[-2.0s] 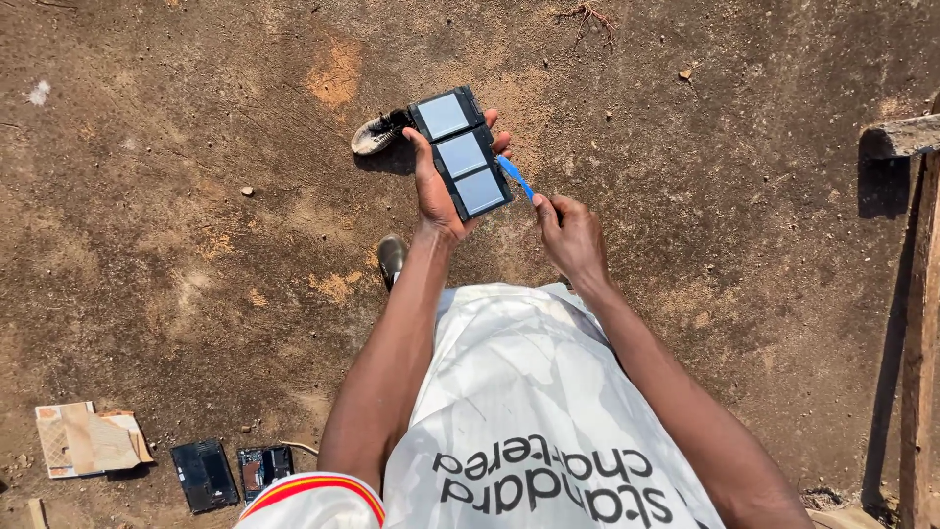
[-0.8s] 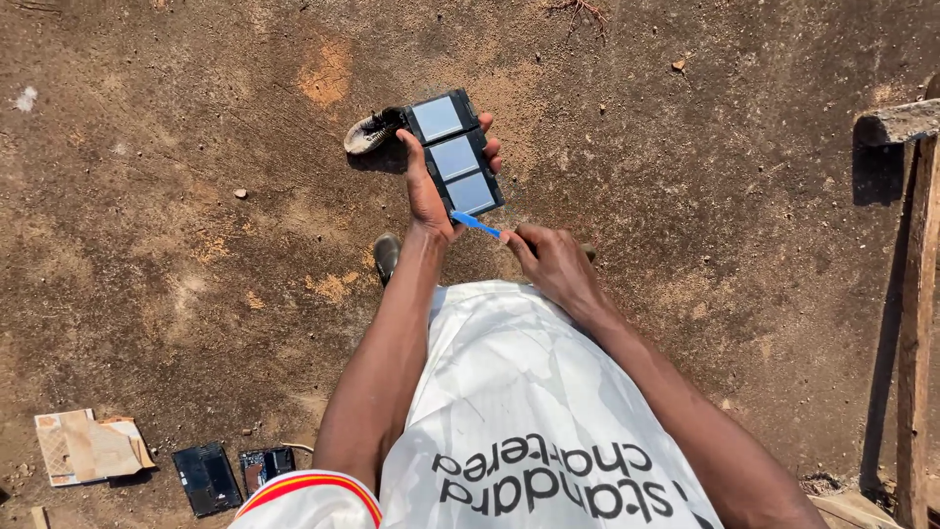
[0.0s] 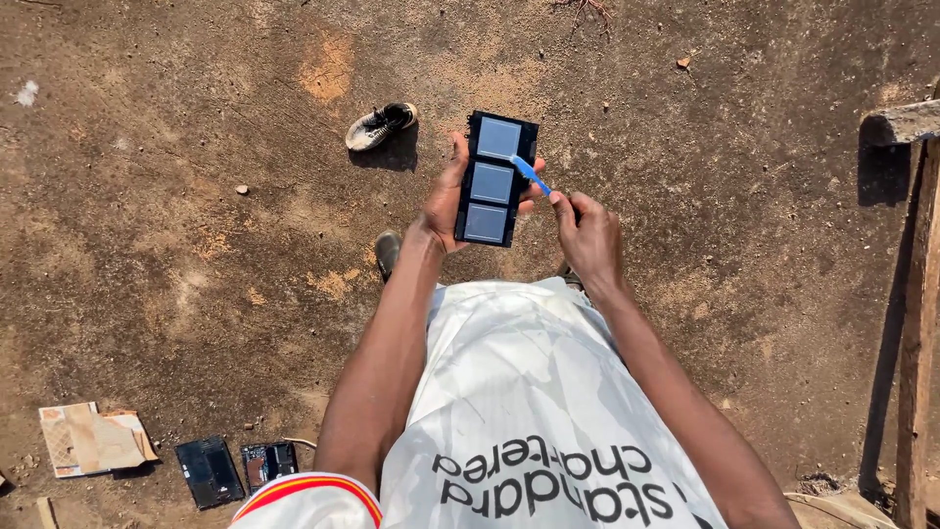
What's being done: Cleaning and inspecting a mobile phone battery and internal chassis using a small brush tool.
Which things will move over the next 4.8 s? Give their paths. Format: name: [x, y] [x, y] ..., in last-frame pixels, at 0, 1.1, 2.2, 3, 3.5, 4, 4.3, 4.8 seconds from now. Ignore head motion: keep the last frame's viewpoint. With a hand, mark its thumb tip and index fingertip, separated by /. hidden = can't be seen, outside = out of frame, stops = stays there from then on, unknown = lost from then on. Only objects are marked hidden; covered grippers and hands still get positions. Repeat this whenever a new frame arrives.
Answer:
black battery pack: [493, 179] [506, 204] [484, 207] [493, 210] [498, 213] [476, 200] [469, 191] [451, 177]
blue toothbrush: [538, 181] [522, 185] [541, 191] [512, 200] [512, 201] [522, 235] [516, 215] [483, 230]
left hand: [449, 136]/[524, 142] [478, 149]/[538, 183] [442, 159]/[515, 174] [457, 157]/[526, 185] [459, 157]/[531, 198] [432, 153]/[510, 162] [441, 160]/[475, 159] [443, 160]/[474, 164]
right hand: [558, 201]/[561, 224] [544, 200]/[547, 221] [563, 201]/[570, 227] [539, 206]/[543, 223] [537, 208]/[543, 230] [547, 242]/[556, 263] [535, 225]/[550, 249] [503, 238]/[527, 260]

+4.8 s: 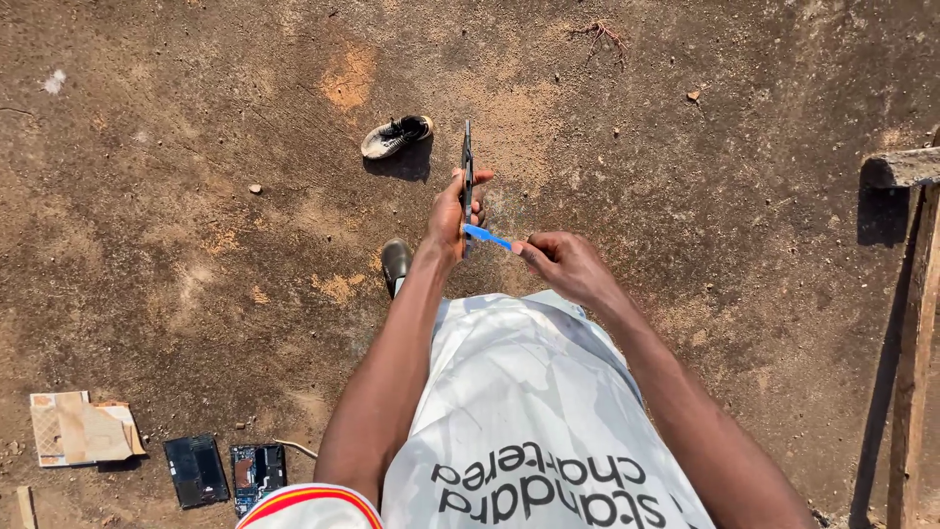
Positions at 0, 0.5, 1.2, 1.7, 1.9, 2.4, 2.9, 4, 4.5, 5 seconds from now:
black battery pack: [467, 187] [477, 189] [492, 206] [511, 214] [500, 213] [496, 212] [490, 211] [446, 190] [448, 188] [455, 190]
blue toothbrush: [496, 241] [481, 249] [497, 219] [543, 175] [528, 187] [545, 176] [540, 175] [482, 243] [514, 212] [492, 220]
left hand: [460, 170]/[490, 176] [462, 161]/[501, 165] [452, 158]/[531, 165] [484, 160]/[544, 177] [470, 161]/[534, 166] [450, 157]/[529, 166] [442, 156]/[526, 167] [376, 164]/[451, 134] [375, 167]/[448, 130] [442, 175]/[463, 153]
right hand: [516, 250]/[537, 273] [503, 259]/[520, 275] [520, 232]/[521, 240] [559, 192]/[557, 211] [551, 204]/[546, 220] [565, 193]/[564, 219] [563, 188]/[569, 215] [503, 255]/[515, 275] [532, 225]/[541, 247] [512, 233]/[524, 254]

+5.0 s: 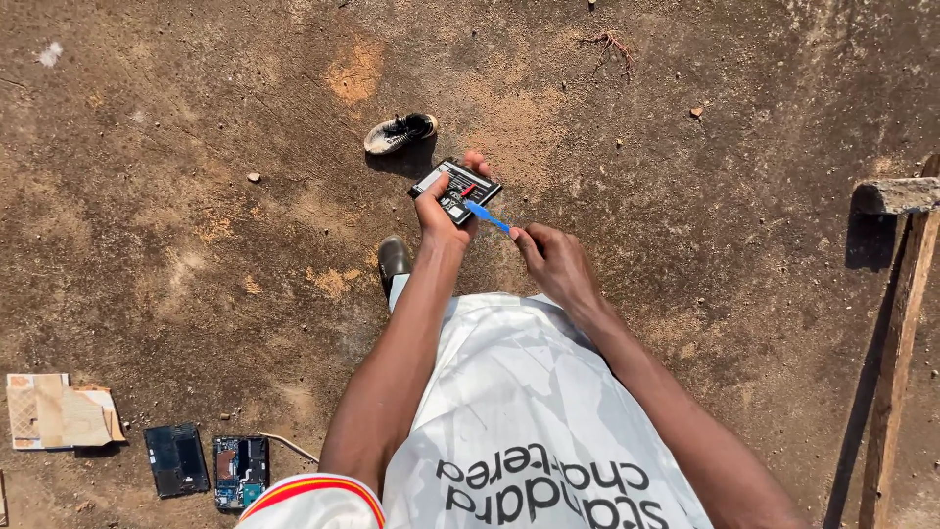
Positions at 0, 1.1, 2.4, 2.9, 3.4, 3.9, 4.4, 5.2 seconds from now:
black battery pack: [458, 190] [467, 191] [464, 188] [467, 189] [466, 186] [490, 170] [496, 187] [471, 201]
blue toothbrush: [495, 222] [482, 229] [486, 220] [483, 222] [499, 201] [506, 192] [493, 245] [497, 237]
left hand: [446, 173]/[468, 154] [446, 180]/[470, 160] [443, 175]/[465, 155] [446, 178]/[468, 158] [456, 172]/[480, 153] [487, 162]/[498, 158] [462, 154]/[488, 159] [466, 165]/[484, 159]
right hand: [515, 236]/[525, 257] [506, 237]/[514, 250] [508, 231]/[516, 252] [503, 236]/[517, 255] [512, 216]/[519, 242] [505, 217]/[509, 222] [507, 258]/[519, 260] [517, 246]/[521, 266]

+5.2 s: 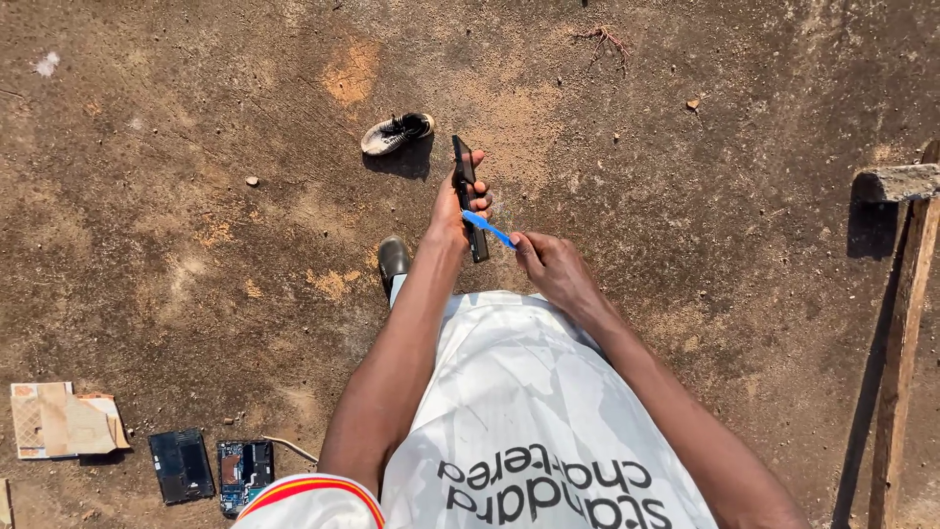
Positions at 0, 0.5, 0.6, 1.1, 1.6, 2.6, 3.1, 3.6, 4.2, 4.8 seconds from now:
black battery pack: [468, 197] [494, 215] [496, 216] [498, 221] [500, 223] [494, 216] [504, 203] [518, 208] [524, 192] [544, 169]
blue toothbrush: [495, 232] [507, 210] [508, 209] [504, 216] [513, 216] [522, 216] [518, 207] [526, 199] [553, 196] [564, 171]
left hand: [463, 161]/[481, 154] [507, 178]/[532, 170] [505, 171]/[536, 171] [500, 167]/[551, 190] [470, 154]/[541, 181] [456, 140]/[538, 154] [471, 118]/[556, 143] [510, 114]/[584, 169] [514, 95]/[594, 152] [538, 62]/[620, 130]
right hand: [515, 241]/[520, 261] [527, 219]/[521, 230] [532, 215]/[526, 223] [525, 219]/[522, 229] [544, 222]/[538, 225] [541, 226]/[546, 251] [538, 220]/[550, 245] [545, 213]/[547, 236] [570, 209]/[578, 237] [582, 182]/[591, 195]

